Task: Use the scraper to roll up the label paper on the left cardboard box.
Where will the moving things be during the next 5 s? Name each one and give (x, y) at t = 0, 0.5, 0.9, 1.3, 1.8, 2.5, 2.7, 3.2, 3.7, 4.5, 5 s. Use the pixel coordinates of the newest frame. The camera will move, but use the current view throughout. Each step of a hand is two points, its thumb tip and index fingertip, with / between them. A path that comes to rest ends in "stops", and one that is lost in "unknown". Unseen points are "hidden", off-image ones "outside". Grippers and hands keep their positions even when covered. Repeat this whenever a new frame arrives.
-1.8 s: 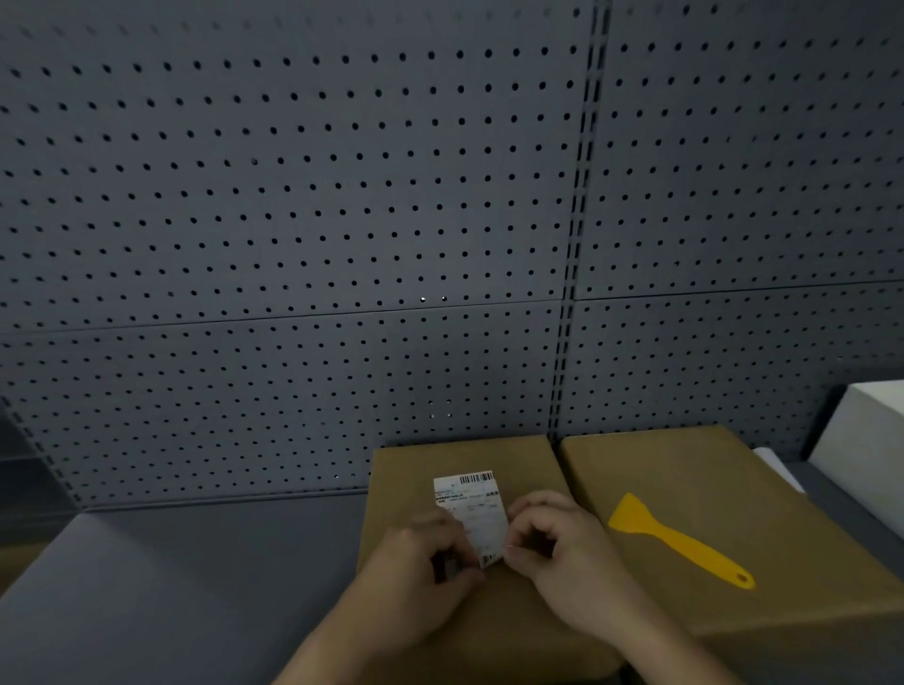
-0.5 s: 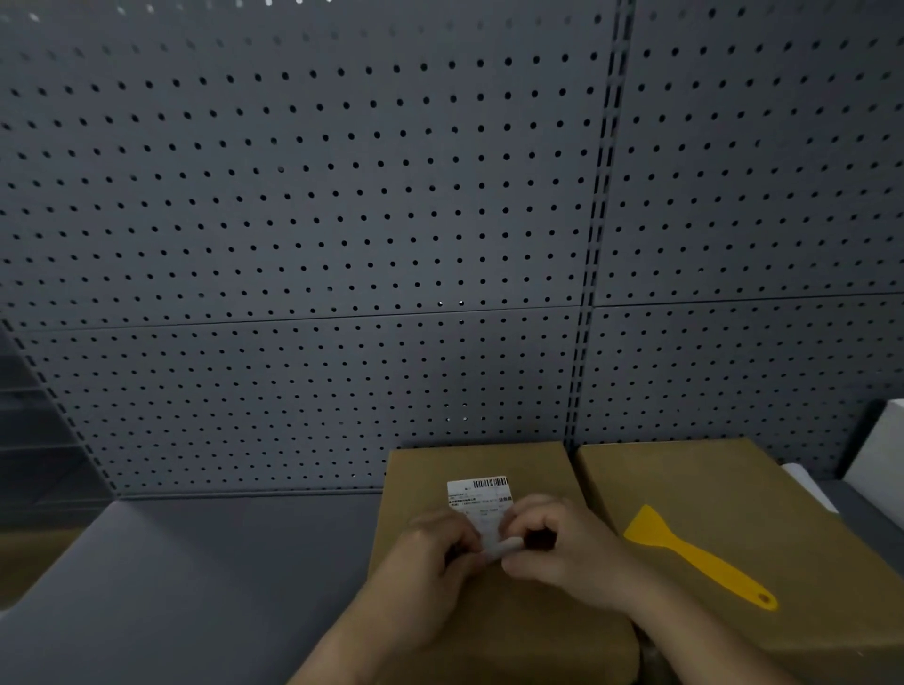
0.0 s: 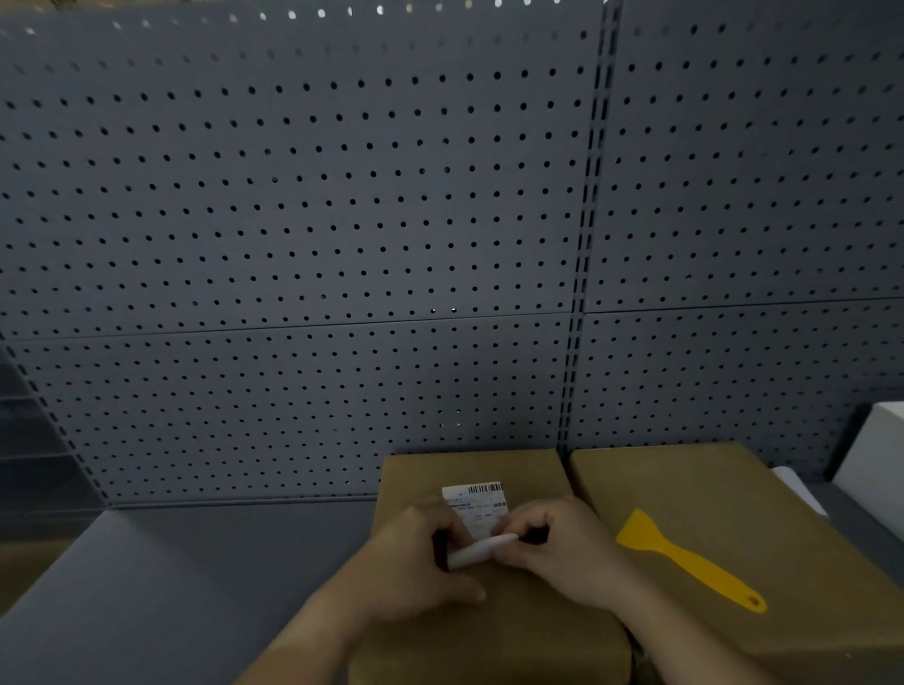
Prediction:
white barcode label paper: (477, 525) (476, 522) (479, 522) (476, 517) (475, 517) (475, 505) (475, 505) (477, 499) (471, 496) (472, 491) (470, 488)
left hand: (487, 591)/(469, 553) (469, 552)/(462, 547) (468, 556)/(462, 548) (467, 541)/(472, 537) (464, 531)/(475, 532) (467, 519)/(482, 498) (464, 515)/(481, 493) (468, 524)/(476, 504) (469, 516)/(480, 486) (465, 504)/(471, 480) (469, 512)/(474, 474)
right hand: (491, 547)/(492, 553) (489, 562)/(491, 550) (495, 544)/(504, 548) (494, 543)/(492, 541) (490, 546)/(501, 549) (490, 511)/(507, 532) (488, 527)/(492, 528) (487, 510)/(494, 519) (480, 518)/(483, 514) (483, 513)/(492, 514) (485, 507)/(494, 509)

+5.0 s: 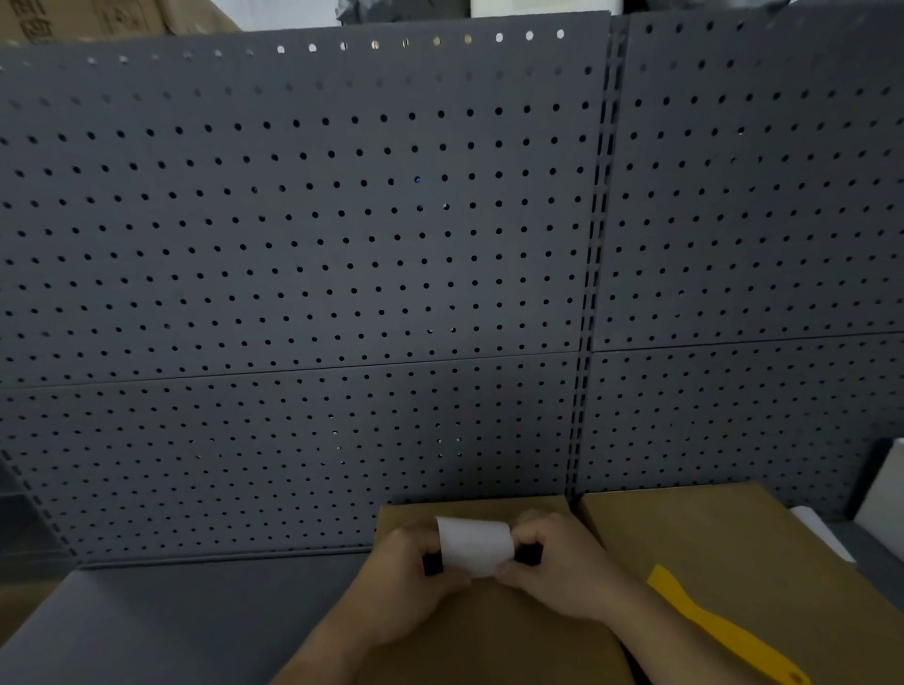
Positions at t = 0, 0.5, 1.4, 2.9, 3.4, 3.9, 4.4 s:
white barcode label paper: (475, 545) (473, 538) (471, 531) (472, 519) stops
left hand: (475, 574)/(479, 529) (468, 554)/(474, 525) (468, 543)/(470, 516) (464, 536)/(472, 516) stops
right hand: (492, 567)/(502, 567) (489, 564)/(494, 569) (484, 554)/(495, 556) (488, 533)/(494, 545) (487, 531)/(484, 530) stops

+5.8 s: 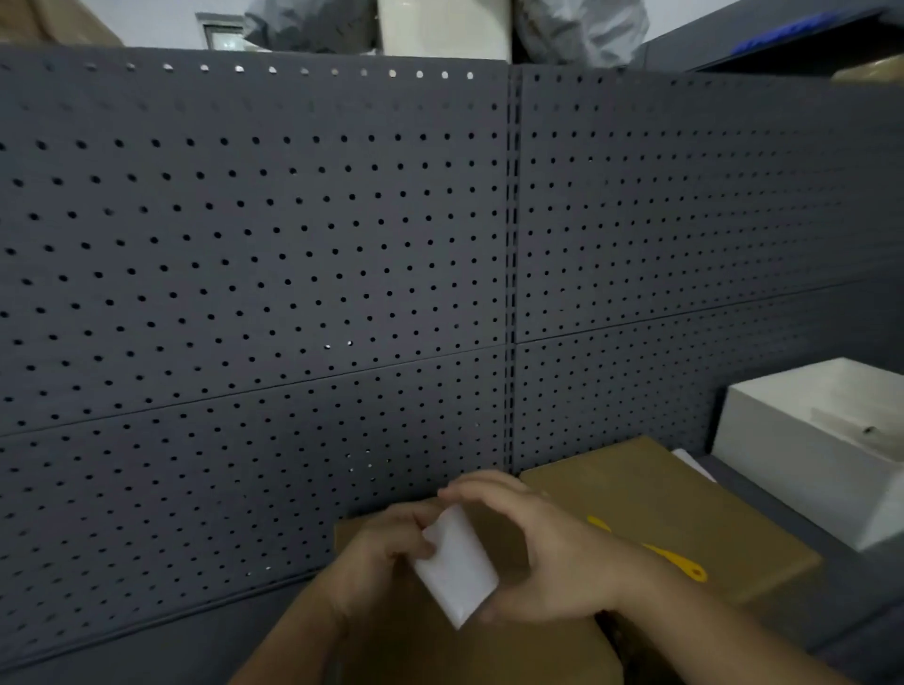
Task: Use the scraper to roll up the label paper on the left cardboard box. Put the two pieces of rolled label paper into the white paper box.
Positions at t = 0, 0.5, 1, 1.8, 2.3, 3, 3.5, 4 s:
white barcode label paper: (455, 566) (617, 606) outside outside outside outside outside (892, 401)
rolled white label paper: (694, 463) (694, 463) (694, 463) (709, 475) (706, 475) (729, 451) (841, 382) (816, 389)
left hand: (439, 559)/(465, 536) (599, 577)/(604, 574) (795, 511)/(792, 497) (742, 500)/(704, 445) (731, 488)/(703, 434) (768, 469)/(735, 424) (886, 397)/(845, 341) (880, 412)/(834, 367)
right hand: (477, 615)/(437, 491) (639, 679)/(610, 536) outside/(885, 514) outside outside outside outside outside/(881, 359)

